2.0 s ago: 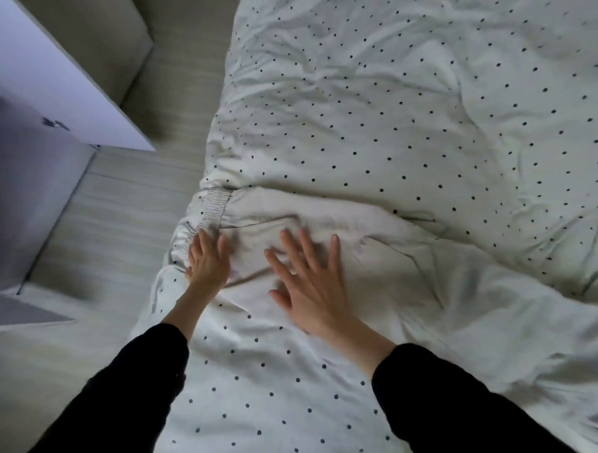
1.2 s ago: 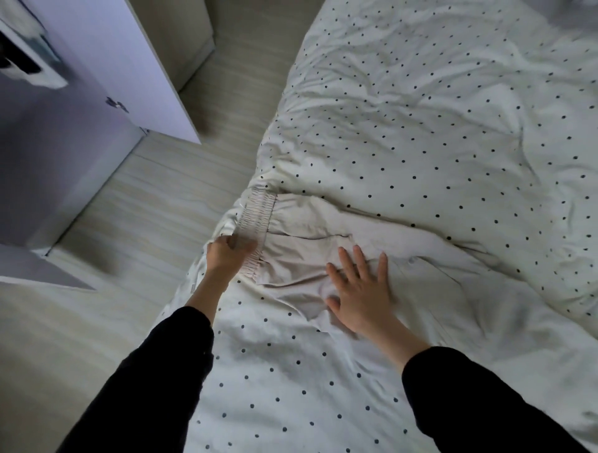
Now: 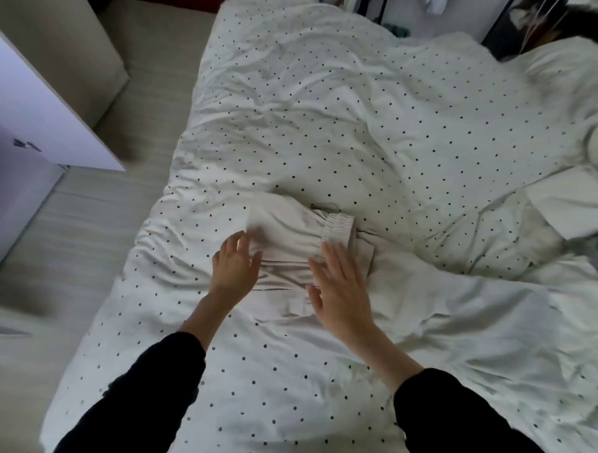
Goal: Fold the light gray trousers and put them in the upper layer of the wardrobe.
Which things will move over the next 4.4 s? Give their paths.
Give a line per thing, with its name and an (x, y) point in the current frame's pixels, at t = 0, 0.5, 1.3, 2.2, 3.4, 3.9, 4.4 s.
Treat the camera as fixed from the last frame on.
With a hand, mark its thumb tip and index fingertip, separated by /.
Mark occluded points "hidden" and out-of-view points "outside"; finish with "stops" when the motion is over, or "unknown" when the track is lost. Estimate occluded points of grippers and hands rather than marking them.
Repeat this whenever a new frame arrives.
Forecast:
light gray trousers: (392, 290) (385, 292) (332, 272) (344, 287) (434, 308) (451, 326) (446, 331)
left hand: (258, 254)/(248, 234) (268, 251)/(253, 252) (267, 212)/(257, 207) (295, 263)/(277, 257) (442, 321)/(419, 298) (436, 323)/(418, 291) (402, 347)/(435, 340)
right hand: (313, 286)/(314, 267) (309, 294)/(313, 274) (321, 245)/(311, 245) (311, 301)/(316, 262) (456, 305)/(444, 293) (482, 329)/(513, 323) (448, 422)/(448, 354)

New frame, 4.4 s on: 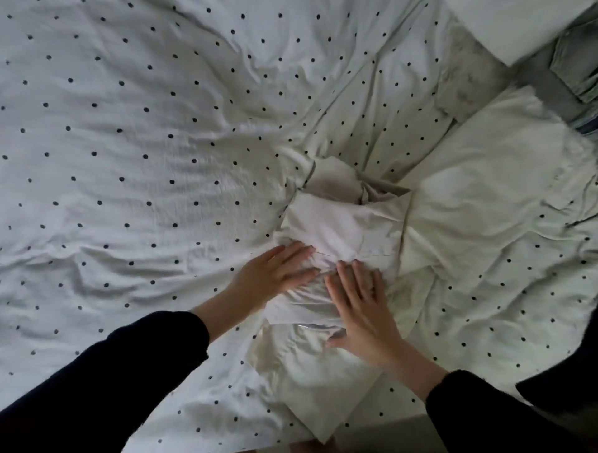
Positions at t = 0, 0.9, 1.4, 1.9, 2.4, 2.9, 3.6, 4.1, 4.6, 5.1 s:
light gray trousers: (336, 248) (338, 279) (343, 267) (286, 246) hidden hidden hidden hidden hidden hidden
left hand: (268, 286)/(310, 267) (317, 345)/(336, 307) (315, 263)/(313, 263) (239, 268)/(263, 257) unknown
right hand: (327, 356)/(332, 277) (353, 360)/(363, 298) (316, 356)/(352, 293) (351, 279)/(335, 266) unknown

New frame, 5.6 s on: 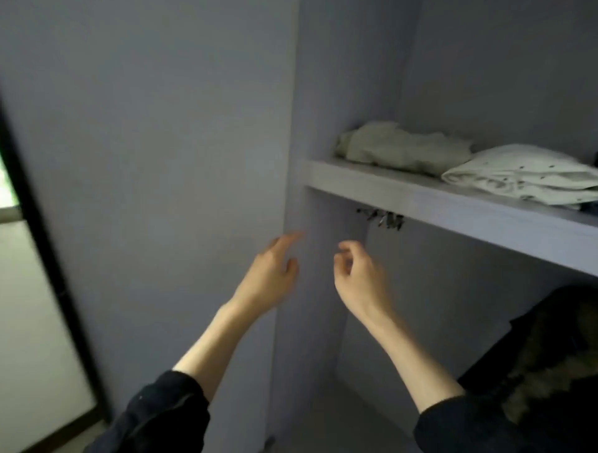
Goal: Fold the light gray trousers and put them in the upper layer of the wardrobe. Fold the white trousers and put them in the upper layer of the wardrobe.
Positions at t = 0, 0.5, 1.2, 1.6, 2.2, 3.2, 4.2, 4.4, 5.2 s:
left hand: (293, 257)/(303, 230) outside unknown
right hand: (339, 253)/(339, 242) outside outside unknown

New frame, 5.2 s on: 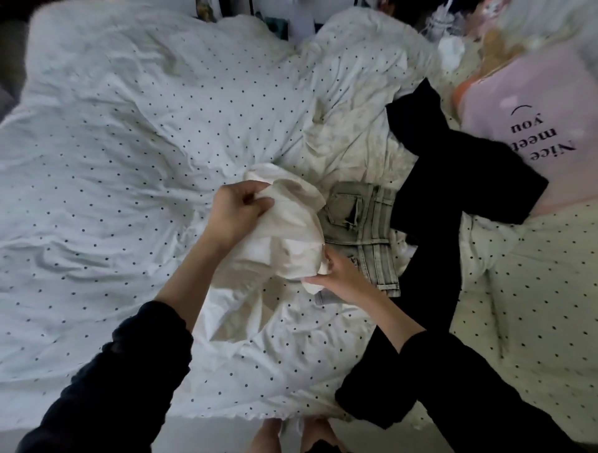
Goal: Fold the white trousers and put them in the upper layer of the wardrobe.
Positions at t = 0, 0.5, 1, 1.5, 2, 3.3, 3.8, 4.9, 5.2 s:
white trousers: (266, 243) (238, 237) (249, 242) (231, 220) (253, 84) (363, 51) (346, 48) outside outside
left hand: (268, 201)/(276, 193) (284, 281)/(274, 238) (218, 255)/(226, 229) (235, 91)/(231, 91) outside outside outside unknown
right hand: (296, 279)/(305, 253) (292, 207)/(303, 211) (307, 201)/(305, 206) (290, 222)/(296, 216) outside outside outside outside unknown

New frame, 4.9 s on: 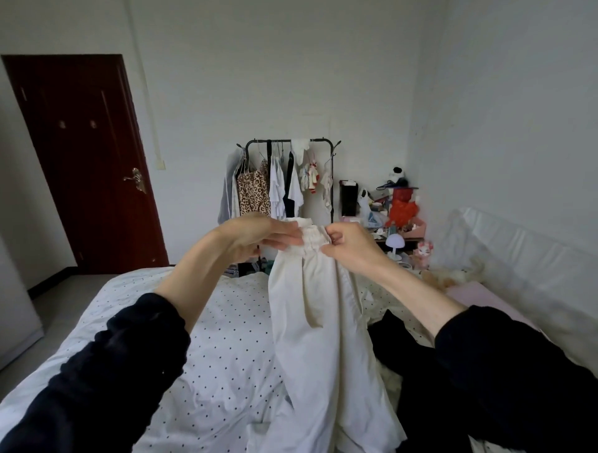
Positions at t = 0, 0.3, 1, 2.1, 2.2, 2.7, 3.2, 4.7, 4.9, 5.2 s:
white trousers: (322, 346) (333, 309) (386, 90) outside outside outside outside outside outside outside
left hand: (301, 226)/(302, 235) (293, 220)/(281, 195) outside outside outside outside outside outside outside outside
right hand: (320, 247)/(314, 242) (343, 199)/(332, 183) outside outside outside outside outside outside outside outside

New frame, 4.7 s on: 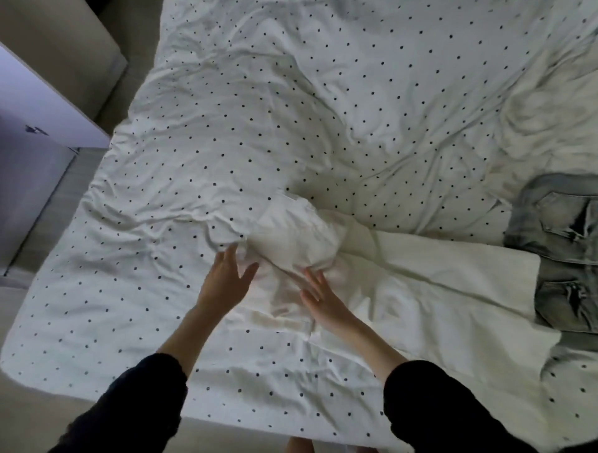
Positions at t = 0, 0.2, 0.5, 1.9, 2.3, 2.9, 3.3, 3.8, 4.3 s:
white trousers: (383, 294) (385, 296) (412, 296) (433, 293) (427, 295) (422, 287) (428, 288) (430, 284) (492, 287)
left hand: (254, 267)/(237, 245) (280, 268)/(263, 263) (341, 269)/(327, 264) (391, 282)/(394, 279) (390, 287)/(390, 273) (416, 287)/(410, 262) (360, 276)/(328, 264) (388, 278)/(374, 270) (468, 315)/(490, 317)
right hand: (299, 285)/(298, 263) (313, 275)/(308, 268) (382, 274)/(359, 276) (524, 260)/(521, 251) (411, 276)/(408, 257) (423, 250)/(416, 251) (398, 304)/(401, 279) (427, 303)/(417, 298) (518, 307)/(512, 290)

